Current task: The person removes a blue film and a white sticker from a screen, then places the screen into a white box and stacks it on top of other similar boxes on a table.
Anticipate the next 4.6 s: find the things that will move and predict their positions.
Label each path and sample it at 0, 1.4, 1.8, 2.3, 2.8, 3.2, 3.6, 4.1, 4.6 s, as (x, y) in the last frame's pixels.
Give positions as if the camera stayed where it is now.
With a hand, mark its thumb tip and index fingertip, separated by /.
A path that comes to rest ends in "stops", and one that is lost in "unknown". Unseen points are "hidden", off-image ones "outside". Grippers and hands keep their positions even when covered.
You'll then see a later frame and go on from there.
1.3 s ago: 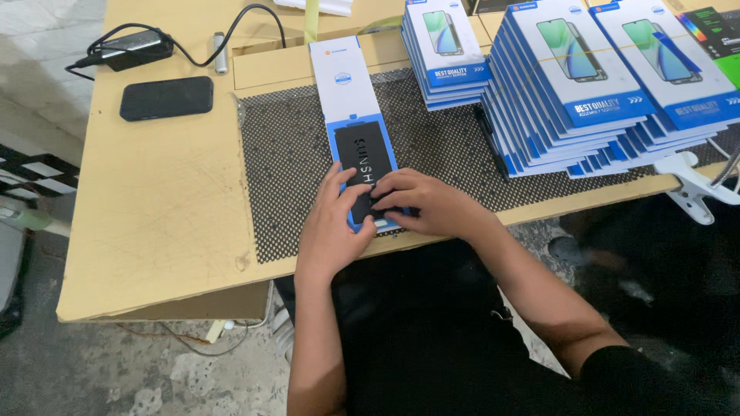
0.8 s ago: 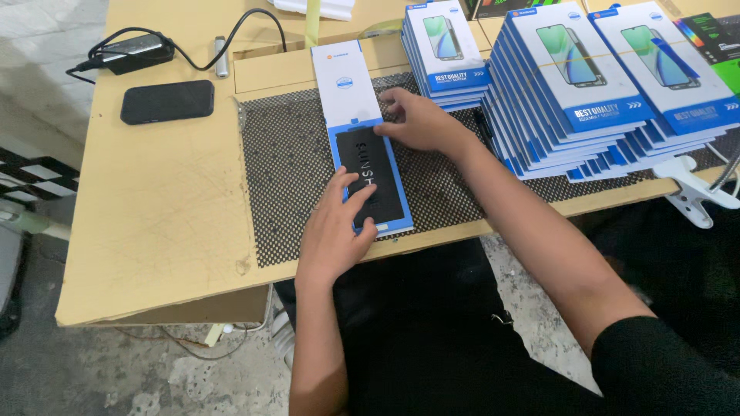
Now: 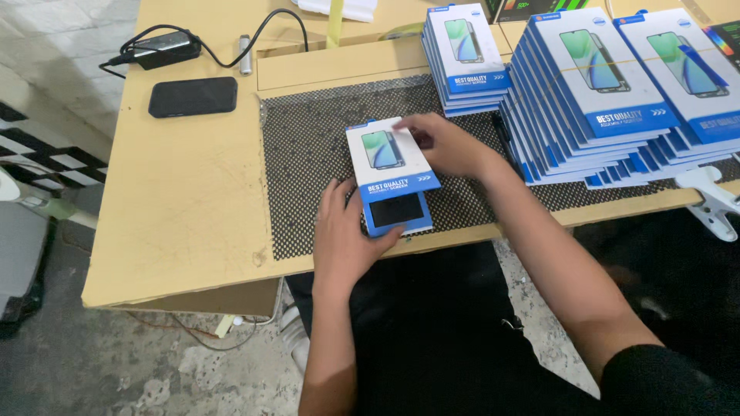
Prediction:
white and blue screen box: (390, 168) (395, 181) (410, 132) (453, 52) (470, 25) (466, 18) (465, 27) (448, 46) (422, 121)
stack of white and blue screen boxes: (465, 64) (465, 64) (465, 64) (465, 64) (465, 64) (465, 64) (457, 54) (440, 70) (408, 110)
left hand: (400, 236)/(366, 185) (395, 241)/(383, 212) (402, 208)/(401, 180) (439, 127)/(441, 102) (453, 114)/(431, 38) (401, 99)/(404, 39) (445, 52)/(428, 66) (427, 78)/(408, 71) (392, 168)/(367, 117)
right hand: (400, 161)/(393, 127) (426, 233)/(419, 202) (452, 191)/(444, 161) (477, 117)/(471, 90) (466, 120)/(487, 66) (465, 112)/(507, 67) (463, 47)/(485, 56) (437, 118)/(460, 84) (418, 176)/(428, 121)

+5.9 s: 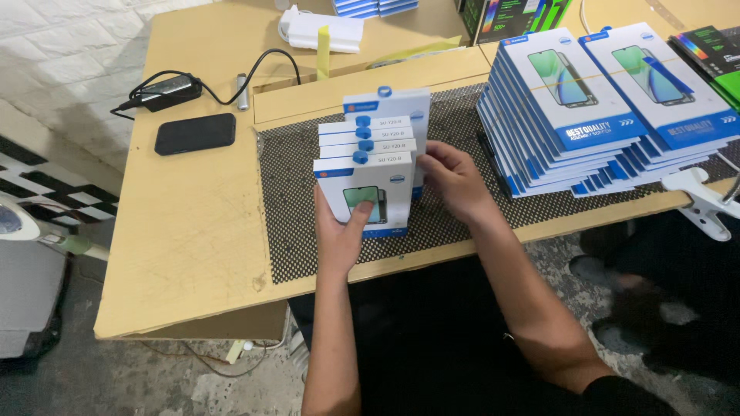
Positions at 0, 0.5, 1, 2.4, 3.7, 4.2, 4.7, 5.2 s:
white and blue screen box: (365, 199) (360, 194) (363, 153) (370, 144) (372, 153) (395, 178) (420, 207) (399, 182)
stack of white and blue screen boxes: (365, 179) (358, 177) (364, 164) (363, 178) (361, 185) (381, 204) (411, 221) (380, 206)
white and blue screen box with blue film strip: (388, 121) (480, 138) (391, 197) (379, 197) (382, 203) (404, 210) (430, 219) (407, 213)
left hand: (376, 200)/(341, 164) (372, 196)/(334, 168) (384, 231)/(321, 162) (404, 230)/(330, 161) (393, 206)/(330, 149) (417, 223)/(368, 171) (422, 235)/(366, 185) (401, 227)/(344, 175)
right hand: (416, 158)/(404, 146) (500, 155)/(495, 130) (425, 199)/(414, 185) (398, 215)/(407, 206) (415, 236)/(405, 216) (384, 198)/(389, 216) (385, 137)/(388, 160) (423, 124)/(401, 137)

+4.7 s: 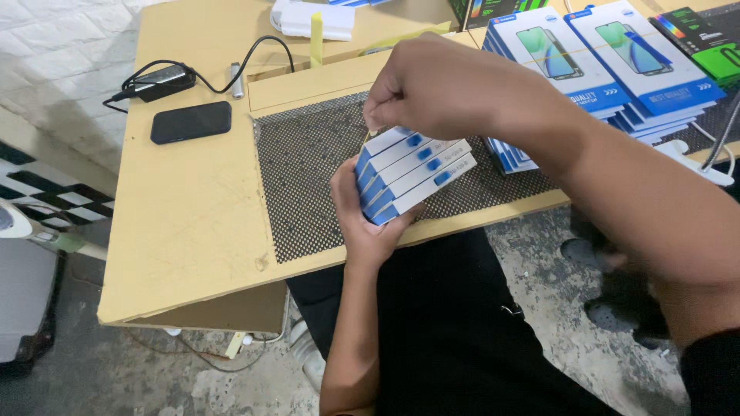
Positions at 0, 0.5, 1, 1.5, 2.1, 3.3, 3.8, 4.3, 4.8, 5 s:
white and blue screen box: (416, 177) (398, 154) (382, 138) (372, 133) (374, 133) (384, 133) (382, 136) (381, 140) (379, 143) (377, 145)
stack of white and blue screen boxes: (410, 176) (389, 164) (379, 160) (372, 159) (376, 161) (385, 155) (384, 160) (383, 164) (379, 162) (377, 167)
white and blue screen box with blue film strip: (425, 192) (404, 187) (388, 184) (380, 182) (384, 185) (391, 184) (391, 185) (390, 188) (386, 190) (384, 191)
left hand: (418, 207)/(364, 162) (399, 200)/(341, 153) (399, 193)/(334, 142) (392, 198)/(322, 142) (343, 208)/(325, 162) (350, 203)/(323, 149) (353, 203)/(335, 149) (362, 203)/(325, 140) (371, 197)/(325, 149) (368, 201)/(326, 152)
right hand: (381, 110)/(384, 134) (417, 98)/(396, 114) (374, 117)/(372, 121) (411, 90)/(394, 84) (427, 175)/(393, 152) (414, 172)/(386, 145) (419, 184)/(400, 155) (420, 180)/(406, 136) (439, 181)/(431, 118) (457, 184)/(421, 146)

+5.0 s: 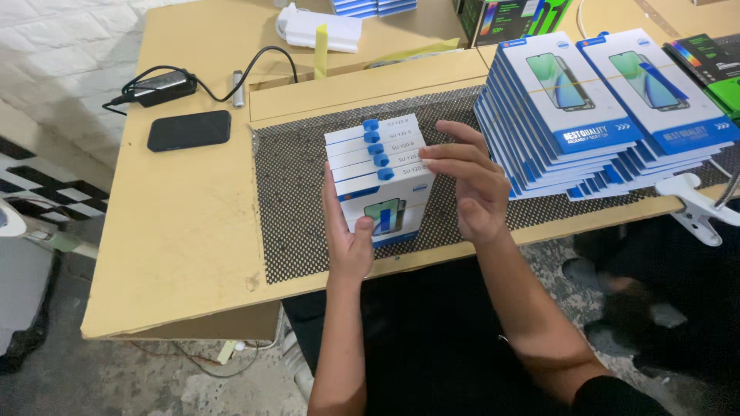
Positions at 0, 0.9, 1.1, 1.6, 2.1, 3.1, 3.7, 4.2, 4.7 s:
stack of white and blue screen boxes: (378, 185) (380, 183) (380, 178) (439, 135) (443, 132) (443, 121) (472, 138) (476, 137) (480, 137)
white and blue screen box with blue film strip: (384, 210) (385, 208) (386, 206) (440, 126) (446, 116) (445, 106) (475, 125) (480, 127) (482, 126)
black pen-like tool: (492, 165) (492, 165) (492, 165) (492, 165) (493, 160) (491, 196) (520, 258) (509, 216) (487, 205)
left hand: (367, 221)/(326, 166) (366, 246)/(335, 177) (374, 240)/(350, 178) (420, 144)/(410, 133) (427, 126)/(426, 133) (424, 114)/(430, 124) (464, 134)/(445, 140) (467, 136)/(449, 140) (471, 132)/(452, 138)
right hand: (460, 210)/(425, 166) (407, 226)/(411, 163) (408, 224)/(408, 166) (513, 170)/(494, 148) (507, 207)/(494, 171) (496, 215)/(499, 192) (558, 280)/(557, 277) (531, 254)/(525, 242) (508, 236)/(506, 224)

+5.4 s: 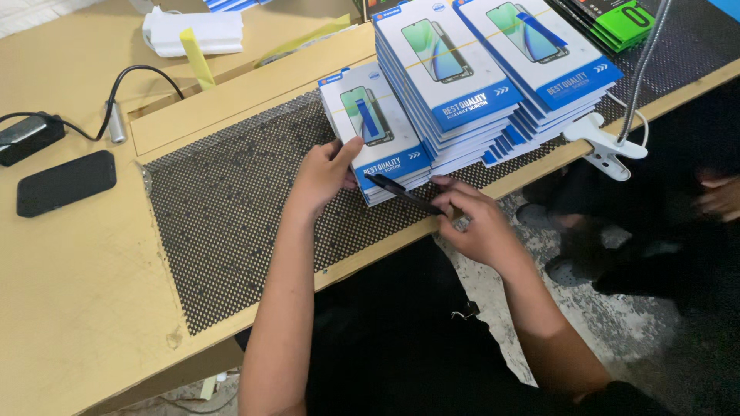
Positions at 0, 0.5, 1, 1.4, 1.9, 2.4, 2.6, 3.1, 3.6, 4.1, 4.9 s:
black pen-like tool: (405, 194) (395, 230) (390, 200) (388, 201) (394, 203) (368, 222) (315, 239) (257, 239) (202, 249) (184, 270) (188, 258)
left hand: (368, 137)/(359, 159) (363, 136)/(359, 159) (358, 126)/(343, 139) (362, 130)/(348, 143) (358, 131)/(356, 150) (334, 243)/(329, 208) (283, 251)/(275, 228) (209, 244)/(174, 231) (192, 272)/(177, 271) (240, 238)/(231, 233) (301, 248)/(299, 246)
right hand: (437, 218)/(434, 212) (433, 215)/(420, 215) (436, 191)/(423, 209) (433, 191)/(421, 210) (434, 191)/(424, 210) (416, 212)/(402, 218) (357, 239)/(341, 235) (302, 252)/(297, 245) (299, 250)/(295, 250) (301, 235)/(293, 226) (308, 242)/(308, 237)

